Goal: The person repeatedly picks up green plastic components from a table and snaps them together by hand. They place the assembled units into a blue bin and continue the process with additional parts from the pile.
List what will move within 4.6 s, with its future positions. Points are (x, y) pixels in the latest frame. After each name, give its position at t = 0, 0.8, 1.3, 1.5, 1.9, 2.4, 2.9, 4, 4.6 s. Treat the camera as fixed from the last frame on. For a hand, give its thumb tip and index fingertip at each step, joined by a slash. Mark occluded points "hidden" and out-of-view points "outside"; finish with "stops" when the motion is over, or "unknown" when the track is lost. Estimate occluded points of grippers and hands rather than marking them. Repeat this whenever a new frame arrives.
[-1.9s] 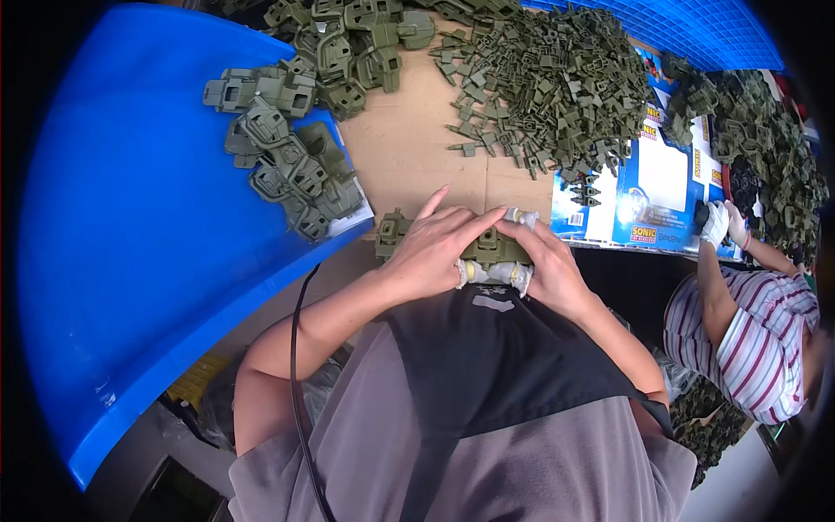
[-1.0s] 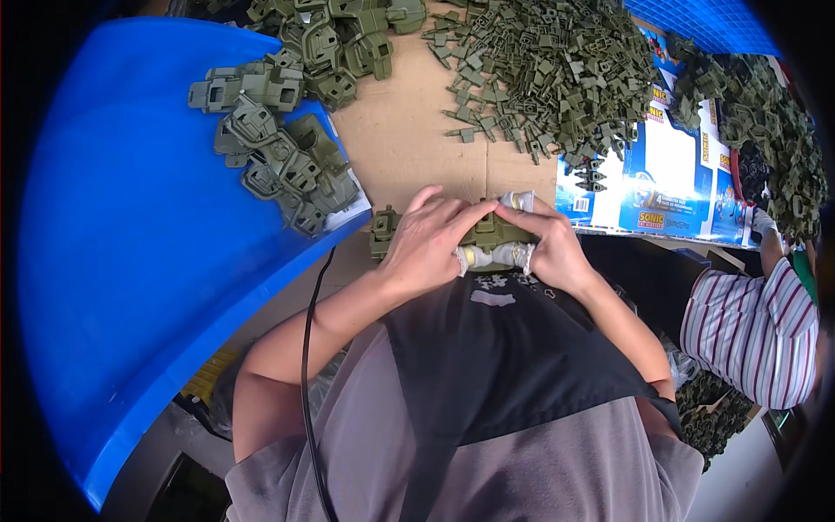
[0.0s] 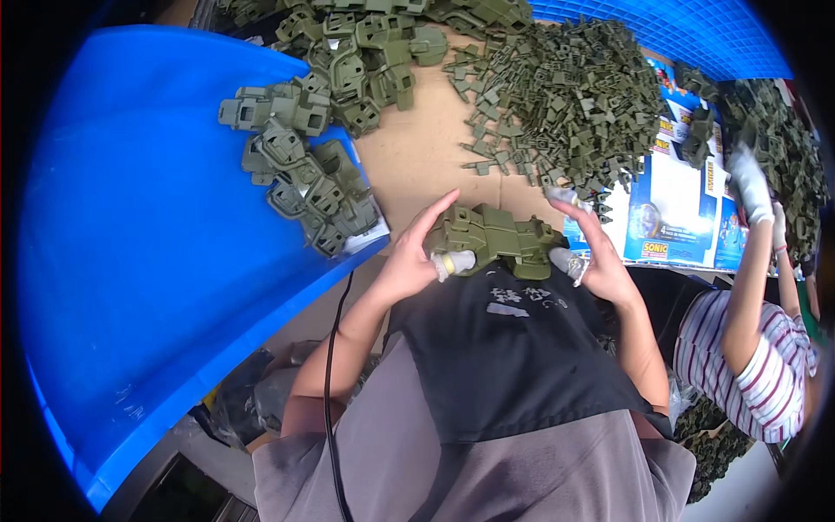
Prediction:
green plastic toy vehicle body: (496, 240) (519, 208) (531, 251) (549, 220) (545, 229) (697, 137) hidden hidden hidden
green plastic vehicle half shell: hidden hidden hidden hidden hidden hidden (393, 147) (425, 182) (457, 210)
green plastic vehicle half shell: hidden hidden hidden hidden hidden hidden hidden (521, 138) (504, 143)
left hand: (468, 263)/(453, 195) (501, 255)/(443, 138) (520, 265)/(522, 181) (498, 262)/(471, 156) (498, 257)/(483, 184) (354, 147)/(278, 142) (406, 151)/(319, 126) (451, 210)/(405, 156) (442, 177)/(471, 174)
right hand: (549, 258)/(555, 204) (534, 227)/(549, 163) (560, 268)/(549, 191) (586, 242)/(587, 178) (583, 258)/(601, 198) (730, 145)/(736, 150) (497, 165)/(489, 130) (511, 193)/(529, 153) (600, 239)/(607, 227)

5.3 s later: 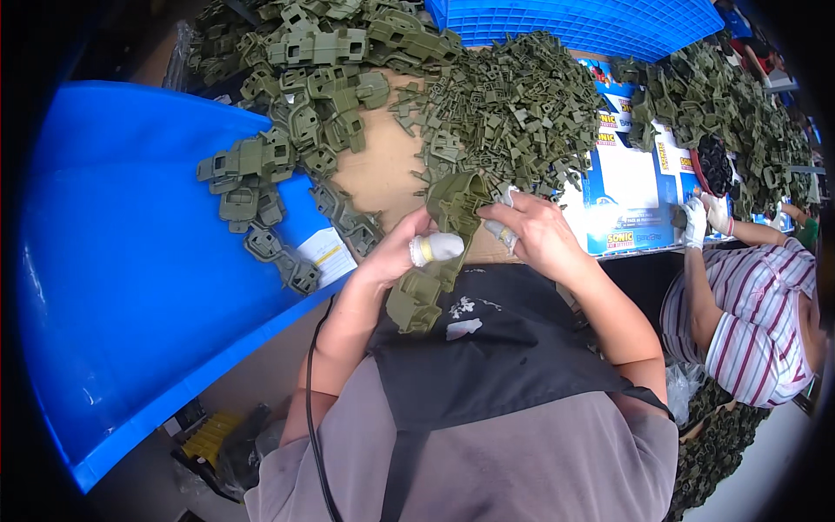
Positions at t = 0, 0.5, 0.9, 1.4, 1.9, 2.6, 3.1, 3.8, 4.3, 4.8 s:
green plastic vehicle half shell: (437, 251) (450, 245) (400, 235) (414, 242) (436, 258) (440, 268) (389, 221) (399, 217) stops
green plastic vehicle half shell: (444, 157) (444, 157) (444, 157) (444, 157) (444, 157) (444, 157) (441, 171) (411, 193) (406, 210) (397, 207)
small green plastic insert: hidden hidden (555, 205) (478, 296) (456, 288) (456, 292) hidden hidden hidden hidden
left hand: (453, 244)/(457, 204) (470, 243)/(470, 204) (384, 208)/(414, 206) (399, 211)/(427, 211) (445, 229)/(455, 226) (449, 239)/(460, 237) (368, 202)/(377, 194) (405, 207)/(373, 183) (412, 226)/(370, 197) (392, 218)/(365, 189)
right hand: (512, 229)/(489, 212) (501, 213)/(488, 201) (564, 219)/(556, 206) (503, 306)/(486, 295) (490, 297)/(465, 291) (491, 296)/(458, 294) (441, 214)/(457, 170) (457, 248)/(442, 186) (458, 271)/(432, 206) (452, 246)/(447, 204)

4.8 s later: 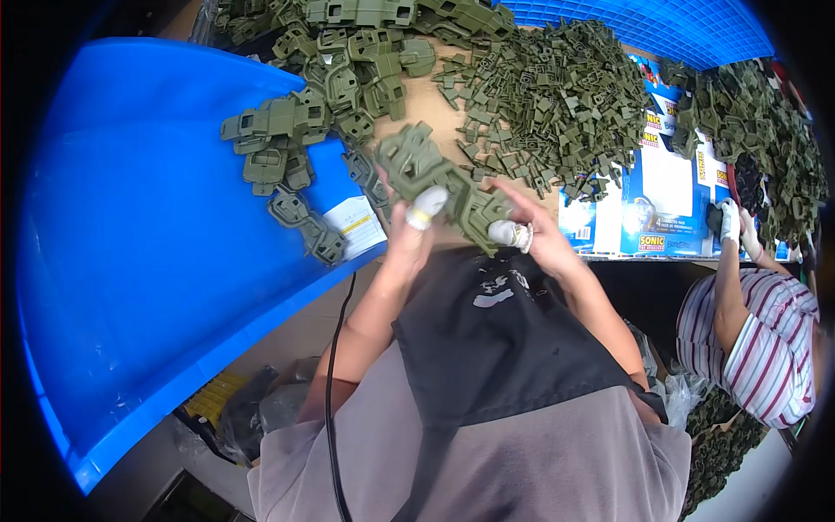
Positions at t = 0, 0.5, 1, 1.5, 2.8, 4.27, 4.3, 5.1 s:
green plastic vehicle half shell: (446, 198) (470, 252) (500, 239) (491, 245) (529, 229) (679, 131) stops
green plastic vehicle half shell: (441, 183) (473, 242) (496, 221) (487, 235) (534, 214) (678, 125) stops
green plastic vehicle half shell: (367, 176) (367, 176) (367, 176) (367, 176) hidden (474, 201) (478, 200) (409, 230)
green plastic vehicle half shell: hidden hidden hidden hidden hidden (518, 206) (522, 207) (430, 210)
left hand: (436, 194)/(405, 160) (486, 265)/(503, 202) (464, 257)/(443, 180) (463, 265)/(468, 217) (481, 251)/(440, 161) (473, 242)/(418, 197) (489, 249)/(415, 202) (391, 218)/(417, 213)
right hand: (494, 231)/(492, 185) (523, 261)/(505, 220) (551, 249)/(547, 209) (479, 264)/(468, 206) (570, 245)/(571, 197) (512, 228)/(492, 180) (512, 235)/(502, 178) (491, 180)/(489, 172)

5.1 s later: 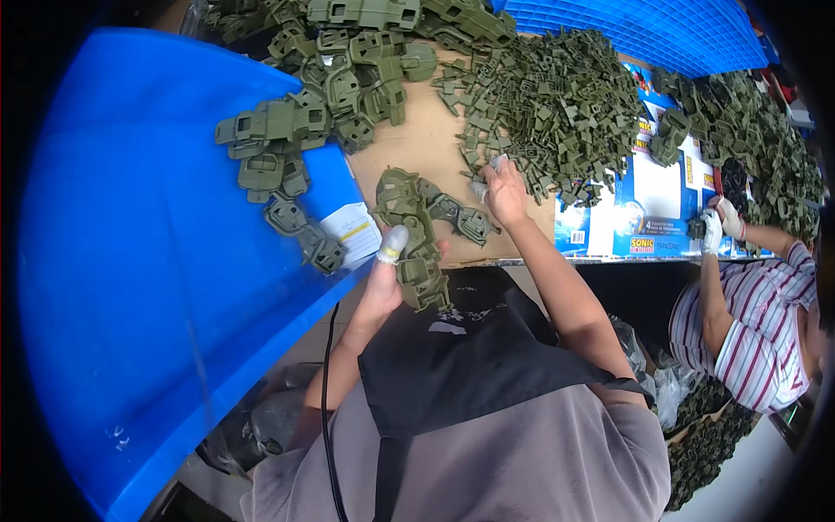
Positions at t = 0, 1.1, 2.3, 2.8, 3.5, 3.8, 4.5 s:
green plastic vehicle half shell: (414, 239) (467, 263) (425, 245) (429, 246) (461, 253) (460, 263) (405, 226)
small green plastic insert: (480, 174) (498, 218) hidden hidden hidden hidden hidden
small green plastic insert: hidden hidden (483, 166) (500, 273) (478, 279) (476, 288) hidden
left hand: (394, 226)/(419, 221) (487, 260)/(484, 225) (410, 222)/(433, 225) (410, 222)/(437, 224) (456, 226)/(470, 227) (457, 236)/(464, 231) (397, 217)/(379, 197)
right hand: (489, 186)/(487, 178) (523, 234)/(505, 221) (500, 188)/(487, 171) (514, 266)/(499, 246) (510, 286)/(484, 284) (514, 288)/(481, 290) (474, 226)/(475, 189)

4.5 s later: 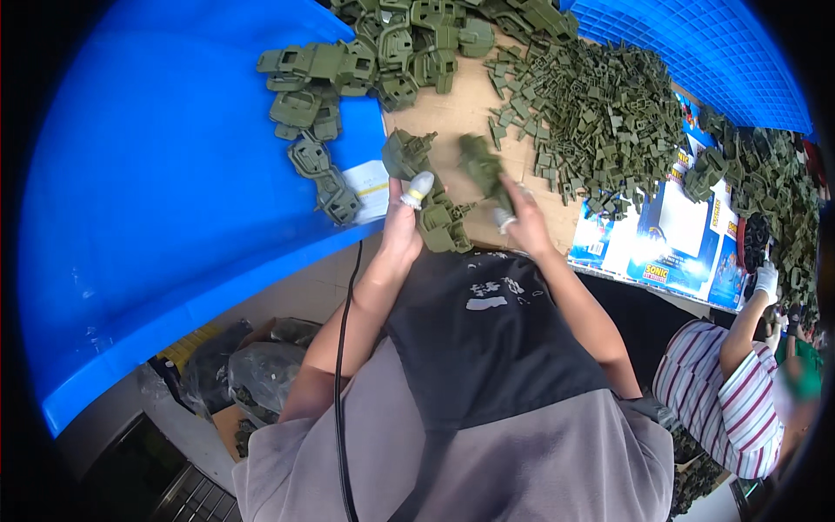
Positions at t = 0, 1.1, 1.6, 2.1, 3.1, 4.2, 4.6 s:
green plastic vehicle half shell: (428, 193) (476, 247) (468, 273) (491, 256) (524, 220) (715, 196) hidden
green plastic vehicle half shell: (484, 170) (487, 240) (478, 265) (495, 241) (541, 206) (716, 191) hidden
left hand: (422, 182)/(408, 160) (493, 256)/(521, 202) (477, 279)/(509, 241) (452, 270)/(455, 210) (523, 244)/(512, 154) (464, 171)/(390, 130) (337, 299)/(301, 297)
right hand: (497, 209)/(505, 173) (533, 266)/(521, 214) (516, 287)/(512, 249) (543, 257)/(549, 210) (550, 219)/(582, 139) (722, 203)/(725, 201) (603, 124)/(607, 102)

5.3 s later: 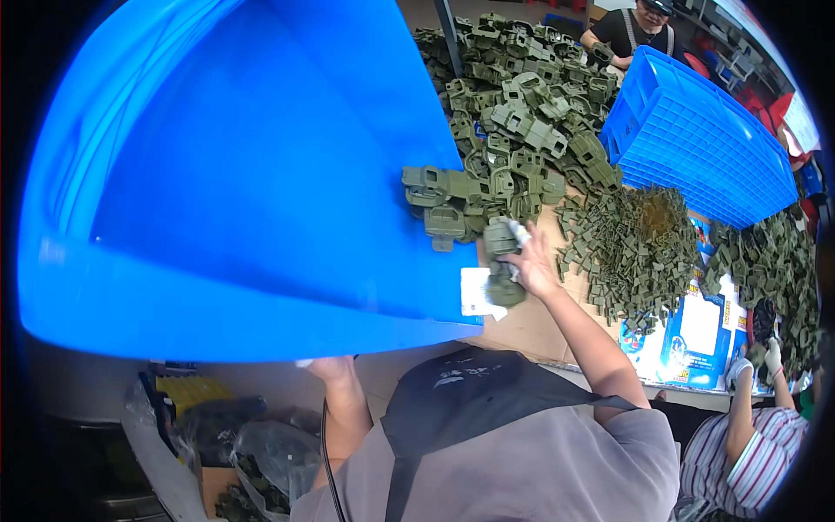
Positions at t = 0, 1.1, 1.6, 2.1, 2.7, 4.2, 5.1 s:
large blue plastic bin: (248, 196) (213, 232) (214, 308) (211, 336) (227, 306) (359, 352) (380, 353)
green plastic vehicle half shell: (504, 261) (535, 257) hidden hidden hidden hidden hidden
bunch of green plastic shells: (450, 202) (448, 221) (470, 242) (466, 242) (466, 242) hidden hidden
left hand: (292, 329)/(283, 294) (234, 356)/(237, 330) (203, 417)/(206, 398) (181, 390)/(193, 380) (227, 372)/(241, 362) (317, 239)/(329, 227) (441, 268)/(446, 262)
right hand: (510, 265)/(504, 258) (392, 264)/(389, 252) (475, 241)/(469, 234) (371, 328)/(366, 299) (250, 351)/(251, 339) (333, 394)/(343, 393) (307, 376)/(309, 381)

